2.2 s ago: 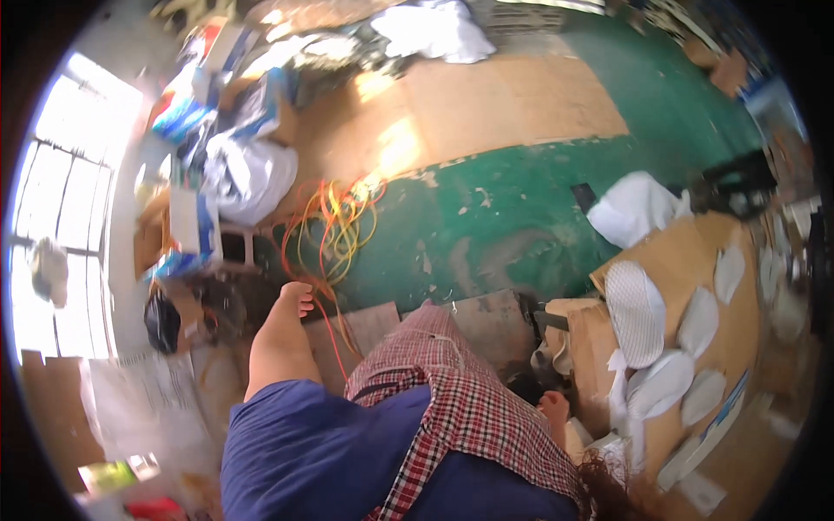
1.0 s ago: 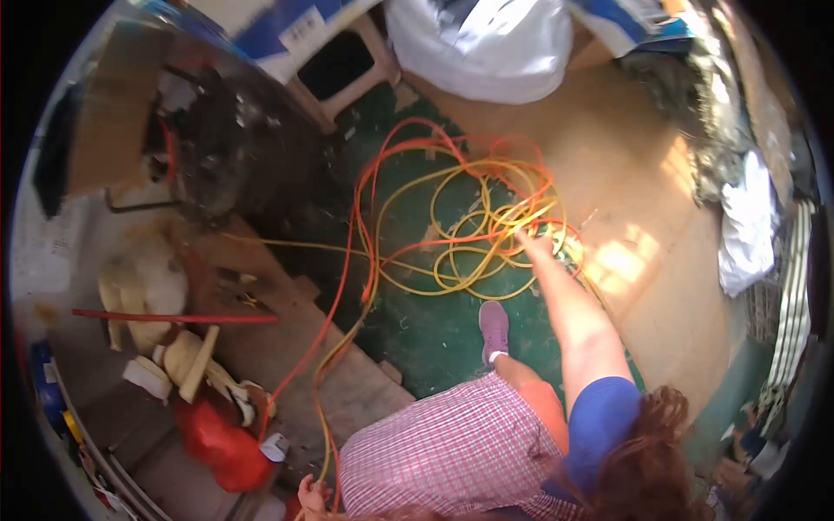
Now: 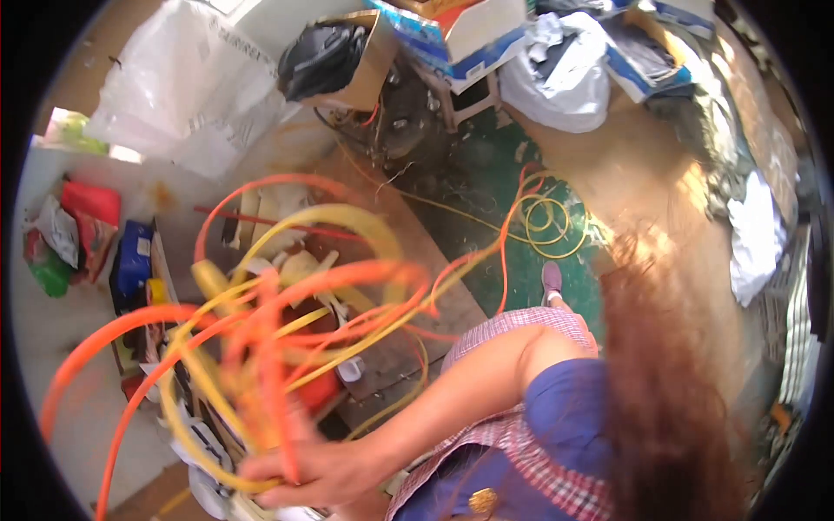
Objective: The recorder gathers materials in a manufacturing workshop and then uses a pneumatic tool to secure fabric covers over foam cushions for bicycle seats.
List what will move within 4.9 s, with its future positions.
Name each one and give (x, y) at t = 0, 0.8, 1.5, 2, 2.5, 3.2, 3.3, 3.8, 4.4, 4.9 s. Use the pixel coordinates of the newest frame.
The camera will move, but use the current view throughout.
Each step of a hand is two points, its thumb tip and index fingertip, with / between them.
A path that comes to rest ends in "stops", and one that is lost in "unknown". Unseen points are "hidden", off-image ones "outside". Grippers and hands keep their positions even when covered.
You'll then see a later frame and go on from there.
orange and yellow air hoses: (287, 339) (526, 267) (224, 339) (504, 262) stops
left hand: (265, 390)/(318, 348) (147, 338)/(153, 336) unknown
right hand: (262, 495)/(260, 489) (783, 386)/(775, 395) (153, 459)/(156, 445) (622, 469)/(622, 462) (649, 509)/(648, 505) (664, 483)/(663, 480) (660, 483)/(658, 481) (658, 480)/(657, 477) (634, 467)/(633, 464) (611, 471)/(610, 468)

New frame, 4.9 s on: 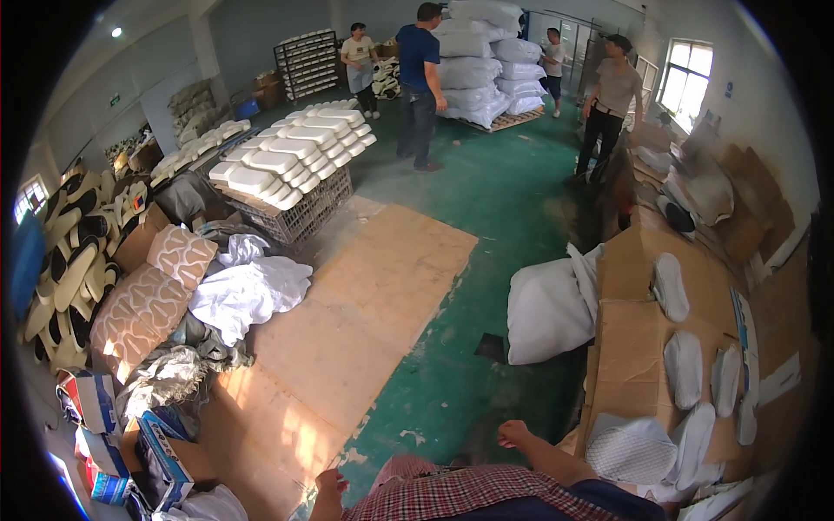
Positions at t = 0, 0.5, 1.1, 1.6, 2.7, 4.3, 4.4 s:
left hand: (336, 471)/(337, 469) (368, 472)/(368, 467) (351, 517)/(348, 513) (330, 520)/(334, 516) (259, 511)/(262, 513) outside outside
right hand: (500, 431)/(498, 432) (513, 452)/(510, 456) (491, 468)/(490, 470) (492, 487)/(493, 491) (478, 444)/(477, 443) (197, 456)/(201, 456) (181, 453)/(185, 451)

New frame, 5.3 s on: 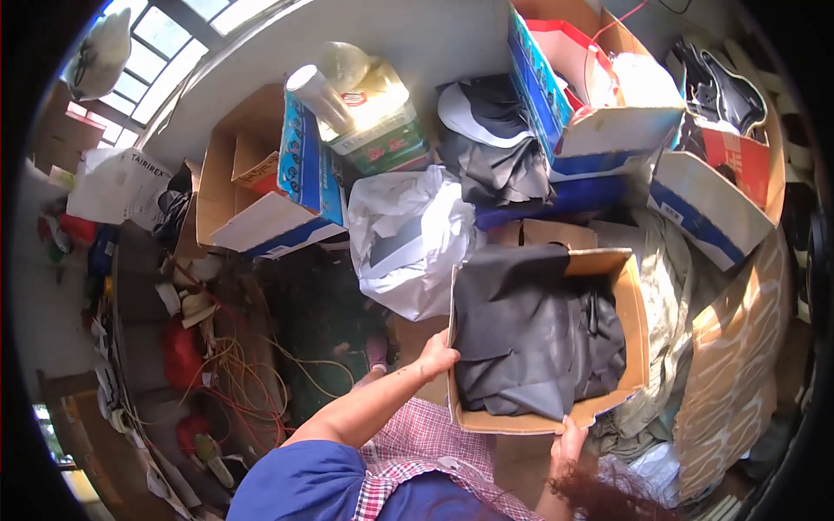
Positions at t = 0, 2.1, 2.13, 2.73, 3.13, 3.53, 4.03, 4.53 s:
blue cardboard box of black fabric: (545, 339) (221, 135) (221, 135) (210, 135) hidden hidden hidden hidden
left hand: (458, 355)/(462, 337) (170, 180)/(160, 178) (169, 178)/(159, 176) (162, 191)/(155, 172) (329, 285)/(352, 272) (378, 435)/(396, 438) (462, 486)/(465, 480) outside
right hand: (567, 417)/(581, 406) (397, 418)/(405, 411) (383, 398)/(393, 390) (234, 234)/(235, 224) (348, 451)/(352, 449) (246, 437)/(249, 436) (226, 388)/(230, 386) (175, 469)/(178, 470)

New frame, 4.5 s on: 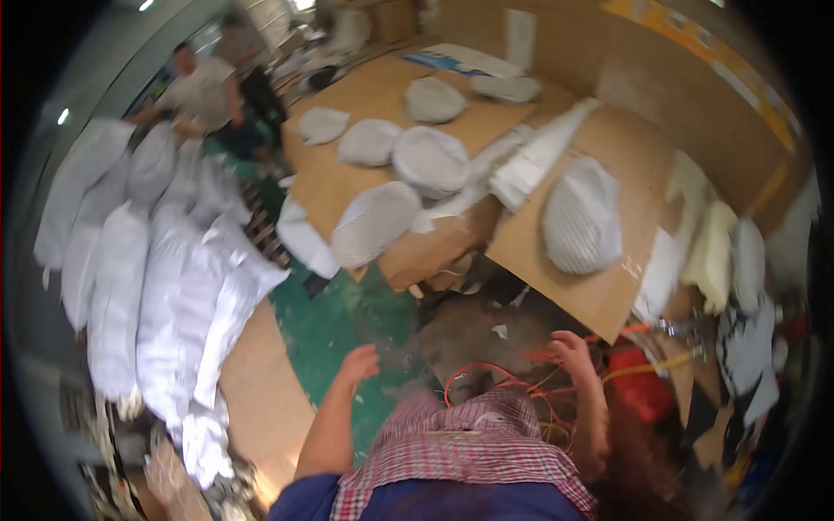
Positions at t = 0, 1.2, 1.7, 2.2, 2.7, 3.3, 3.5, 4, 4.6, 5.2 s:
gray quilted seat cover: (581, 218) (597, 200) (597, 207) (612, 215) (604, 228) (600, 227) (596, 224) (596, 220) (594, 205) (606, 210)
left hand: (375, 359)/(373, 348) (568, 187)/(585, 159) (571, 217)/(569, 221) (580, 230)/(572, 223) (577, 249)/(561, 236) (581, 243)/(564, 240) (581, 254)/(567, 249) (568, 243)/(559, 235) (564, 254)/(550, 251) (563, 257)/(556, 255)
right hand: (555, 344)/(553, 336) (616, 238)/(608, 226) (622, 213)/(628, 223) (631, 228)/(633, 234) (624, 188)/(627, 190) (628, 195)/(633, 197) (621, 184)/(623, 192) (603, 172)/(610, 180) (642, 195)/(648, 192) (677, 329)/(699, 331)

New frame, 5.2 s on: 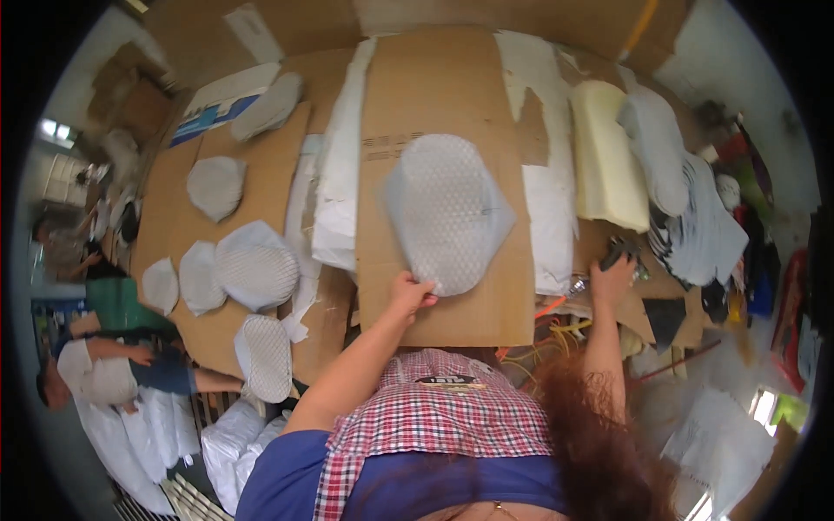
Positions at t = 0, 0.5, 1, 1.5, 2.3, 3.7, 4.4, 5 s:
gray quilted seat cover: (447, 215) (442, 218) (441, 222) (436, 209) (436, 209) (436, 209) (445, 188) (375, 208)
metal pneumatic spray gun: (610, 260) (625, 352) (544, 481) (548, 506) outside (667, 393) (608, 268) (542, 264)
left hand: (433, 281)/(426, 280) (440, 275)/(432, 278) (447, 279)/(440, 280) (395, 291)/(394, 288) (302, 307)/(302, 303) (364, 273)/(359, 264) (409, 237)/(408, 235) (339, 220)/(344, 210)
right hand: (600, 262)/(627, 250) (612, 361)/(634, 333) (537, 484)/(584, 417) (539, 511)/(588, 455) outside/(564, 484) (657, 416)/(665, 343) (589, 272)/(605, 238) (498, 167)/(479, 148)

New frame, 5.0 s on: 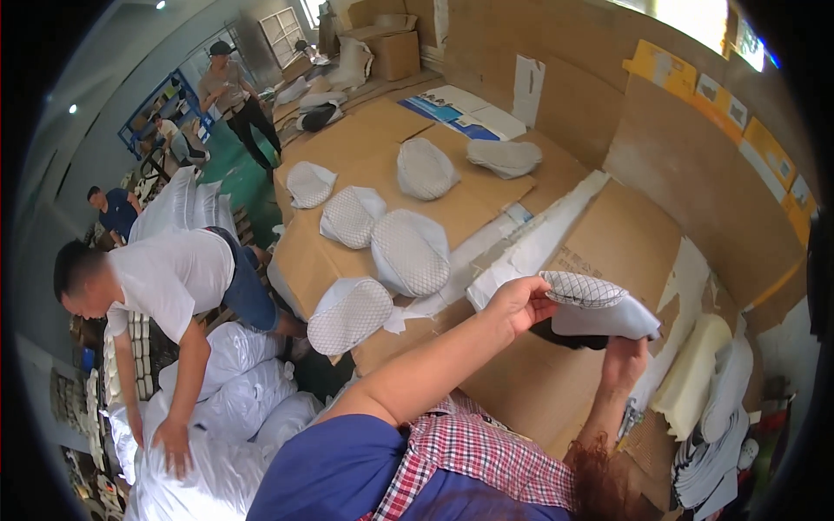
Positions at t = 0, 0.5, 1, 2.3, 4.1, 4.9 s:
gray quilted seat cover: (589, 300) (522, 216) (413, 136) (378, 152) stops
gray quilted seat cover: hidden hidden (572, 280) (646, 223) (600, 326) (578, 315)
metal pneumatic spray gun: (631, 417) (631, 417) (631, 417) (631, 417) (588, 401) (609, 470)
left hand: (547, 286)/(552, 282) (466, 192)/(472, 192) (376, 106)/(383, 103) (597, 194)/(612, 190) (593, 319)/(603, 303) (547, 371)/(571, 358)
right hand: (645, 331)/(643, 312) (606, 229)/(592, 215) (639, 257)/(625, 251) (706, 253)/(698, 236) (578, 409)/(597, 392) (594, 474)/(624, 454)

